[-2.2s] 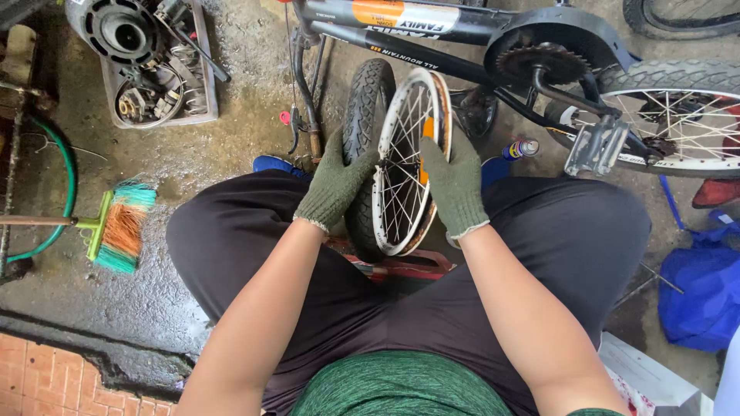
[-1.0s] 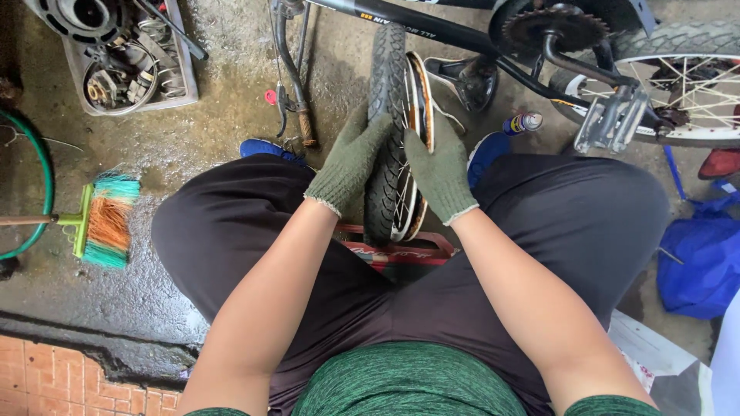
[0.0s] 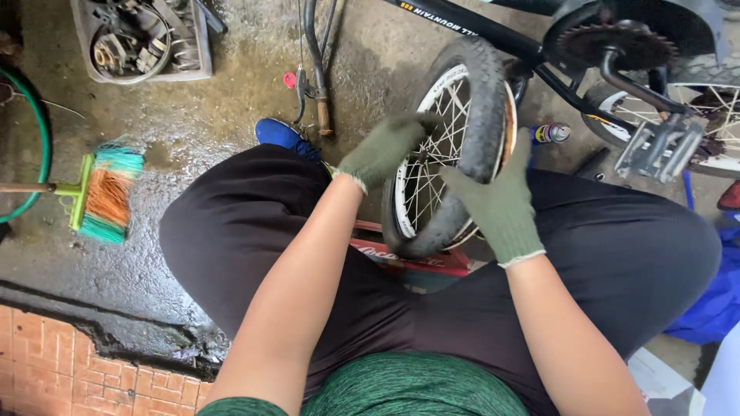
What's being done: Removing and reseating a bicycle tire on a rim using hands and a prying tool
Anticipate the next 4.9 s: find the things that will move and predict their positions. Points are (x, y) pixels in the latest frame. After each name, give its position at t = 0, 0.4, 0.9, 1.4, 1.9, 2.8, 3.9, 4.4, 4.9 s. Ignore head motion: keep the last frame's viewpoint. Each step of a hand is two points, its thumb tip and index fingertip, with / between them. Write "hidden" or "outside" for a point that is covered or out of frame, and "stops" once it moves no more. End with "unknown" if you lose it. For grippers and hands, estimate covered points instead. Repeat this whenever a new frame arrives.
white spoked bicycle rim: (451, 156) (447, 151) (444, 123) (513, 24) (529, 40) (529, 44) (577, 88) (563, 83) (555, 74)
black bicycle tire: (449, 148) (454, 149) (462, 119) (529, 17) (539, 34) (541, 39) (577, 88) (542, 66) (516, 50)
left hand: (441, 130)/(449, 116) (373, 164)/(371, 168) (344, 132)/(347, 145) (315, 42)/(309, 13) (352, 47)/(348, 26) outside (440, 42)/(428, 20) (437, 84)/(465, 31) (433, 78)/(466, 30)
right hand: (435, 165)/(513, 121) (478, 182)/(534, 127) (514, 192)/(556, 101) (719, 67)/(725, 58) (693, 84)/outside (376, 31)/outside (498, 38)/(509, 6) (546, 47)/(542, 27) (554, 43)/(553, 19)

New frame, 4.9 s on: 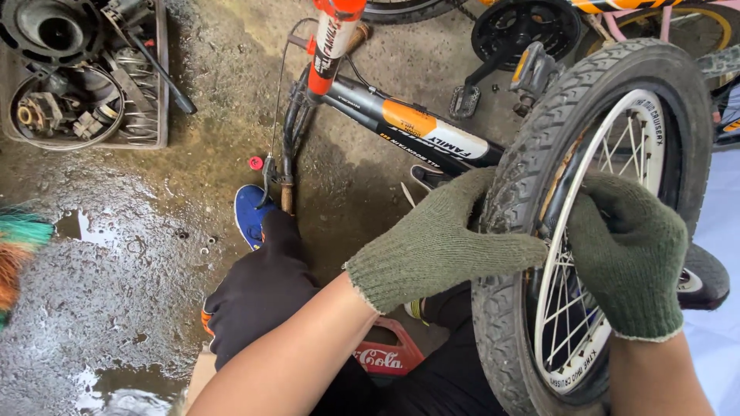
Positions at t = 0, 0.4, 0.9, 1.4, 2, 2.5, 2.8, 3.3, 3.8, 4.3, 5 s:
white spoked bicycle rim: (599, 240) (591, 235) (586, 230) (578, 214) (576, 238) (560, 213) (558, 204) (569, 201) (554, 187) (566, 189) (584, 211)
black bicycle tire: (590, 237) (588, 237) (586, 228) (583, 214) (584, 240) (567, 208) (566, 201) (580, 200) (563, 185) (577, 191) (596, 214)
left hand: (537, 260)/(524, 191) (505, 244)/(501, 177) (470, 213)/(467, 133) (466, 174)/(436, 136) (486, 149)/(444, 118) (441, 138)/(401, 111) (442, 133)/(413, 105) (463, 147)/(428, 117) (434, 139)/(401, 103) (432, 150)/(409, 113) (470, 171)/(450, 123)
right hand: (580, 200)/(579, 181) (562, 188)/(557, 164) (510, 271)/(530, 209) (491, 223)/(490, 216) (479, 234)/(484, 216) (460, 196)/(483, 216) (458, 198)/(466, 189) (469, 180)/(479, 193) (442, 181)/(446, 156) (455, 183)/(453, 168) (497, 215)/(487, 199)

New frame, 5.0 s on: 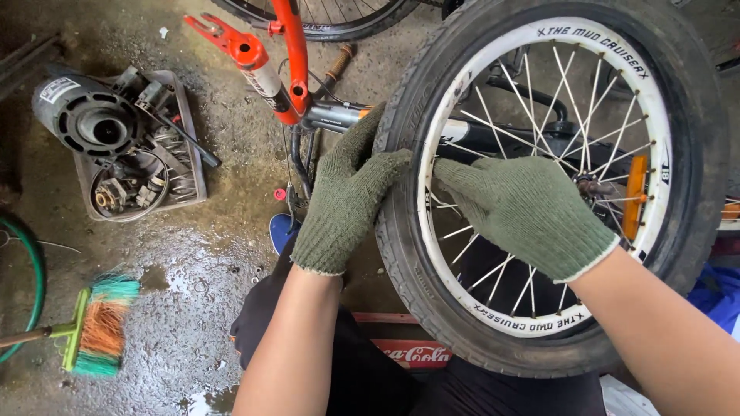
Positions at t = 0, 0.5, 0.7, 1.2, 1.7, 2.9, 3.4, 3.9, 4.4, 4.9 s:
white spoked bicycle rim: (543, 177) (552, 189) (559, 200) (563, 215) (572, 237) (545, 201) (536, 203) (547, 201) (559, 204) (548, 202)
black bicycle tire: (552, 179) (553, 189) (552, 201) (545, 216) (554, 233) (551, 199) (508, 198) (542, 198) (535, 202) (534, 201)
left hand: (413, 154)/(394, 106) (407, 210)/(396, 138) (428, 222)/(423, 141) (454, 235)/(442, 149) (463, 273)/(456, 175) (412, 243)/(378, 178) (370, 220)/(339, 182) (440, 234)/(406, 175) (459, 236)/(431, 174) (441, 233)/(412, 176)
right hand: (460, 192)/(448, 177) (477, 219)/(456, 195) (505, 231)/(478, 207) (514, 239)/(498, 226) (533, 268)/(522, 262) (444, 242)/(471, 243) (459, 262)/(477, 257) (498, 245)/(515, 249) (519, 259)/(521, 258) (484, 250)/(482, 246)

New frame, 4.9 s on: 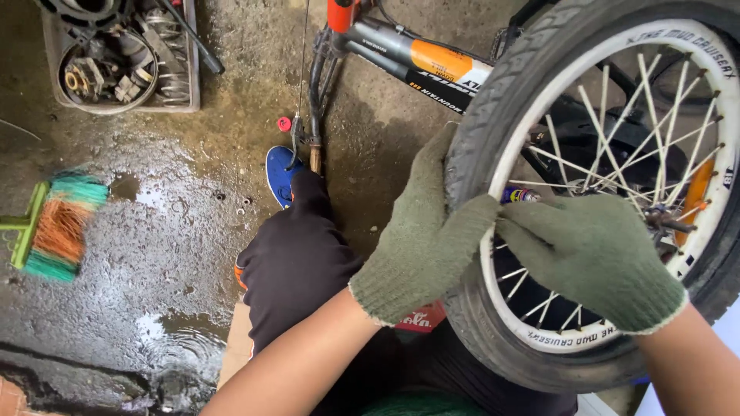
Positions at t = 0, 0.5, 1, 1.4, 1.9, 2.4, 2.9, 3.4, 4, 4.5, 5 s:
white spoked bicycle rim: (613, 185) (613, 192) (604, 189) (617, 187) (601, 190) (583, 186) (538, 169) (605, 162) (569, 160) (568, 132) (447, 208)
black bicycle tire: (607, 185) (614, 196) (598, 191) (617, 191) (603, 191) (594, 183) (548, 167) (641, 171) (615, 183) (594, 135) (434, 209)
left hand: (484, 210)/(448, 133) (451, 208)/(442, 147) (408, 183)/(417, 161) (429, 196)/(429, 152) (431, 186)/(424, 154) (401, 194)/(381, 152) (389, 192)/(376, 164) (370, 83)/(364, 97) (370, 108)/(398, 107) (302, 140)/(309, 117) outside/(236, 342)
right hand: (512, 228)/(510, 223) (483, 238)/(485, 221) (478, 240)/(478, 223) (469, 214)/(475, 212) (454, 219)/(466, 225) outside (665, 239)/(654, 213) (687, 258)/(691, 220) (665, 234)/(670, 196) (660, 250)/(668, 207) (575, 222)/(604, 155)

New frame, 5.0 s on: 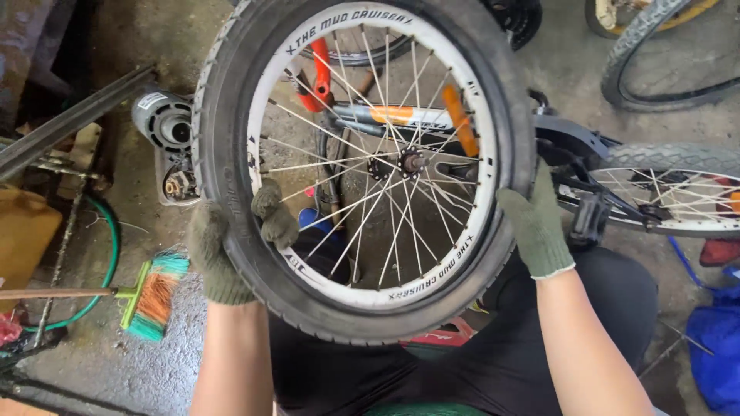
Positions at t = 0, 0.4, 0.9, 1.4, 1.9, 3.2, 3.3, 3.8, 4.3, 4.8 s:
white spoked bicycle rim: (372, 156) (364, 183) (391, 215) (399, 211) (404, 203) (387, 202) (396, 204) (402, 187) (398, 185) (417, 208)
black bicycle tire: (364, 156) (342, 184) (406, 210) (412, 201) (418, 197) (455, 195) (452, 199) (430, 186) (418, 180) (445, 209)
left hand: (214, 209)/(240, 168) (360, 253)/(324, 163) (395, 186)/(387, 163) (421, 171)/(414, 177) (442, 208)/(421, 151) (447, 215)/(439, 200) (446, 212)/(438, 198) (436, 207)/(434, 192) (441, 204)/(441, 199) (453, 232)/(450, 215)
right hand: (507, 200)/(521, 151) (421, 261)/(412, 190) (401, 254)/(413, 207) (442, 231)/(453, 192) (444, 223)/(458, 189) (477, 191)/(488, 154) (463, 197)/(478, 157) (439, 202)/(456, 165) (432, 210)/(458, 164) (444, 229)/(460, 188)

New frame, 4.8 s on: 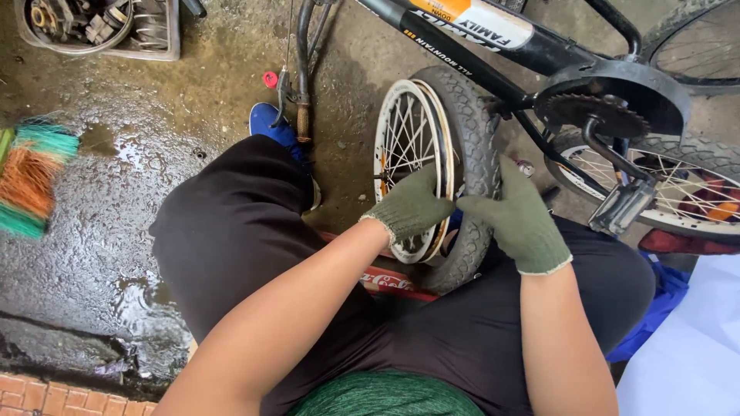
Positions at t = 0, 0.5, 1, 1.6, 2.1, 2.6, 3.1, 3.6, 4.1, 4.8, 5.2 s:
white spoked bicycle rim: (413, 171) (431, 178) (434, 176) (422, 168) (415, 150) (414, 143) (417, 149) (425, 158) (463, 174) (447, 178) (442, 179)
black bicycle tire: (453, 178) (460, 177) (462, 175) (460, 176) (459, 168) (459, 169) (462, 171) (464, 172) (496, 179) (474, 182) (469, 182)
left hand: (457, 207)/(452, 184) (469, 213)/(470, 185) (481, 214)/(476, 193) (483, 190)/(464, 184) (474, 188)/(449, 154) (472, 156)/(460, 157) (475, 181)/(452, 153) (466, 165)/(464, 158) (508, 197)/(513, 193) (495, 203)/(499, 192) (476, 203)/(493, 192)
right hand: (452, 204)/(474, 153) (495, 152)/(499, 145) (469, 150)/(501, 125) (464, 188)/(503, 141) (470, 199)/(489, 173) (456, 204)/(481, 185) (465, 202)/(486, 186) (489, 174)/(501, 167) (542, 200)/(535, 182) (505, 190)/(516, 183) (502, 188)/(515, 186)

